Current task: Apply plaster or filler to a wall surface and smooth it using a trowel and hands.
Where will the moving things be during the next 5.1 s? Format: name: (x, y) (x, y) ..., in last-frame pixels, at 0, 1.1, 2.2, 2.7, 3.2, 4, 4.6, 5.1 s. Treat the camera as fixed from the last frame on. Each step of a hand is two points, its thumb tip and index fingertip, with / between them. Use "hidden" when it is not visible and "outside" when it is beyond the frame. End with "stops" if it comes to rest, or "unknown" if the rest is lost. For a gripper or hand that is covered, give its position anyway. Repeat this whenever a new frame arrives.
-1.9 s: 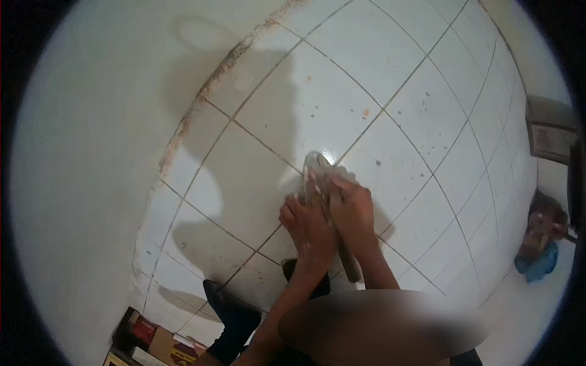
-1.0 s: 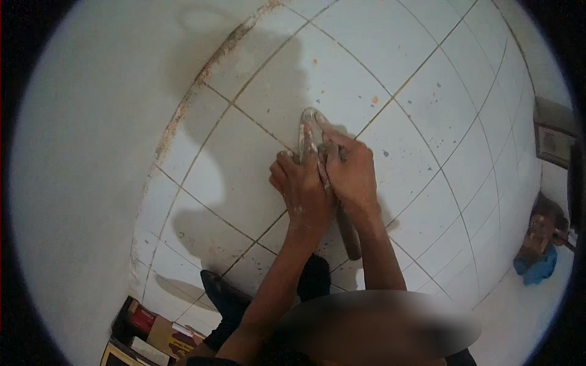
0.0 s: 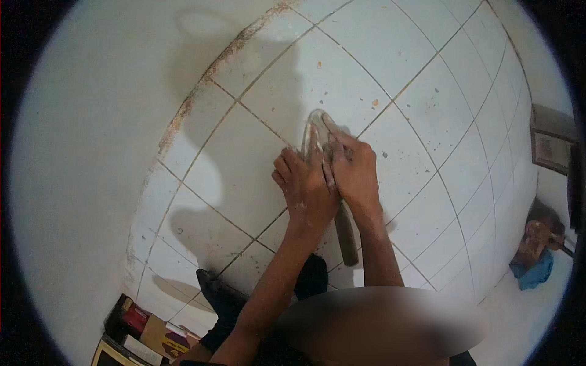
pointed metal trowel with wooden handle: (330, 181) (326, 190) (207, 246) (190, 259) (202, 253) (201, 263) (191, 269) (188, 269)
left hand: (333, 160)/(311, 129) (328, 177)/(307, 157) (190, 248)/(177, 221) (173, 256)/(164, 232) (189, 259)/(171, 228) (188, 267)/(170, 238) (172, 267)/(160, 243) (174, 271)/(158, 242)
right hand: (339, 141)/(334, 131) (331, 154)/(326, 143) (222, 194)/(224, 143) (238, 106)/(262, 60) (300, 15)/outside (220, 66)/(251, 32) (202, 127)/(227, 89) (329, 53)/(367, 35)

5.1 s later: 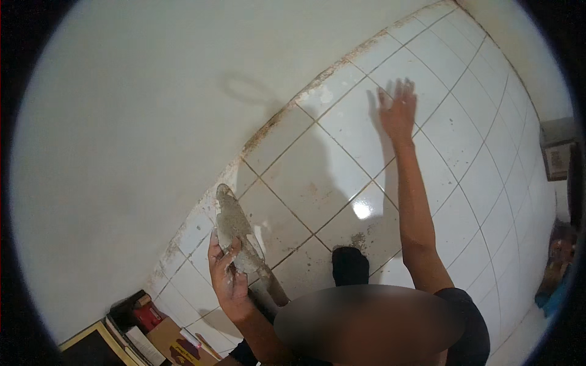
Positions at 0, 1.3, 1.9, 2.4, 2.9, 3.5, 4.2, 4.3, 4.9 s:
pointed metal trowel with wooden handle: (245, 252) (250, 233) (235, 243) (247, 240) (242, 234) (225, 213) (215, 230) (215, 233) (185, 248)
left hand: (233, 248)/(222, 224) (237, 225)/(232, 199) (227, 238)/(220, 216) (234, 235)/(228, 207) (228, 230)/(220, 205) (202, 209)/(213, 190) (189, 219)/(201, 198) (189, 224)/(201, 204) (162, 234)/(172, 225)
right hand: (371, 98)/(396, 83) (323, 220)/(332, 180) (431, 90)/(453, 82) (264, 236)/(256, 204) (307, 137)/(329, 104) (460, 255)/(476, 255) (359, 272)/(385, 242) (379, 289)/(412, 261) (272, 262)/(273, 222)

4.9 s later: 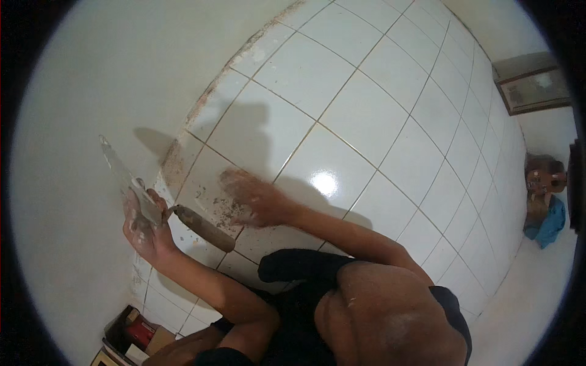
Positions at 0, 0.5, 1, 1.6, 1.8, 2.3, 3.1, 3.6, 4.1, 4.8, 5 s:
pointed metal trowel with wooden handle: (150, 207) (160, 209) (161, 217) (165, 248) (170, 251) (233, 162) (310, 144) (305, 140) (294, 141) (278, 120) (280, 120)
left hand: (126, 191)/(136, 184) (137, 203)/(143, 193) (137, 209)/(144, 201) (143, 246)/(143, 237) (149, 248)/(149, 239) (219, 154)/(208, 150) (301, 134)/(288, 128) (224, 153)/(218, 148) (212, 160)/(198, 156) stops
right hand: (241, 217)/(236, 172) (353, 129)/(386, 113) (304, 94)/(325, 70) (206, 156)/(208, 126) (214, 132)/(228, 101) (263, 121)/(257, 119) (283, 121)/(294, 105) (283, 129)/(290, 106) (272, 122)/(277, 101) (252, 108)/(262, 89) (251, 104)/(261, 87)

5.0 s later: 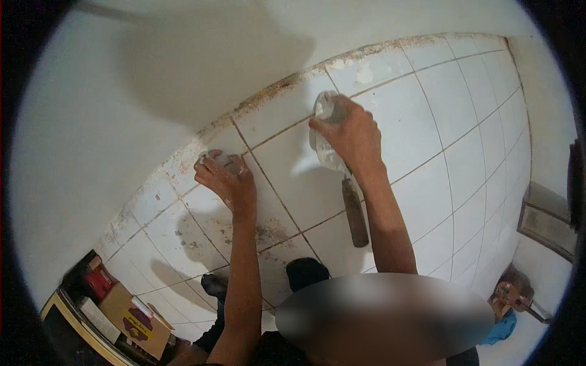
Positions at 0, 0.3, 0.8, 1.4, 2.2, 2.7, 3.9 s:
pointed metal trowel with wooden handle: (335, 163) (334, 160) (335, 159) (335, 160) (330, 164) (322, 169) (317, 171)
right hand: (312, 126)/(332, 104) (310, 124)/(332, 103) (310, 124)/(332, 103) (313, 124)/(332, 103) (307, 127)/(328, 104) (299, 128)/(318, 106) (288, 132)/(305, 110)

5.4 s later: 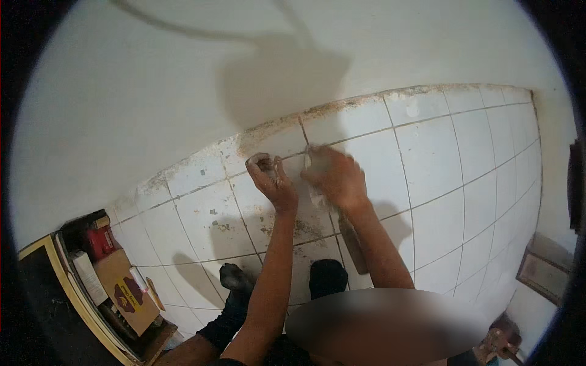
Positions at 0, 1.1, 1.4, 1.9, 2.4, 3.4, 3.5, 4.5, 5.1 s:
pointed metal trowel with wooden handle: (329, 202) (321, 199) (317, 212) (337, 224) (400, 246) (402, 243) (403, 242) (415, 238) (410, 241)
left hand: (276, 158)/(268, 157) (229, 179)/(243, 166) (210, 205)/(226, 185) (224, 190)/(235, 182) (314, 161)/(311, 153) (319, 159)/(310, 152) (319, 160)/(310, 153) (317, 155)/(305, 147) (311, 156)/(303, 148)
right hand: (307, 171)/(320, 149) (292, 177)/(304, 152) (287, 188)/(299, 161) (314, 196)/(327, 172) (399, 212)/(415, 203) (394, 208)/(411, 192) (395, 208)/(411, 191) (420, 200)/(433, 194) (414, 202)/(428, 196)

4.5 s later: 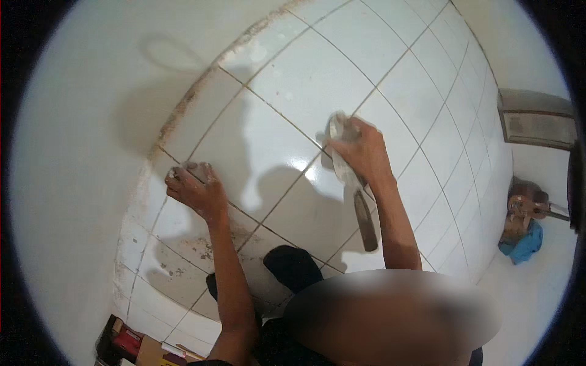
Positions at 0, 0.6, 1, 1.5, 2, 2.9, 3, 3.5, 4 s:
pointed metal trowel with wooden handle: (349, 178) (345, 185) (344, 168) (339, 169) (346, 149) (329, 163) (323, 148) (327, 157) (331, 158)
right hand: (324, 138)/(342, 120) (319, 144)/(338, 126) (314, 132)/(331, 114) (309, 129)/(329, 111) (315, 112)/(333, 99) (292, 136)/(305, 111) (288, 125)/(302, 103) (292, 130)/(306, 103) (293, 127)/(307, 103)

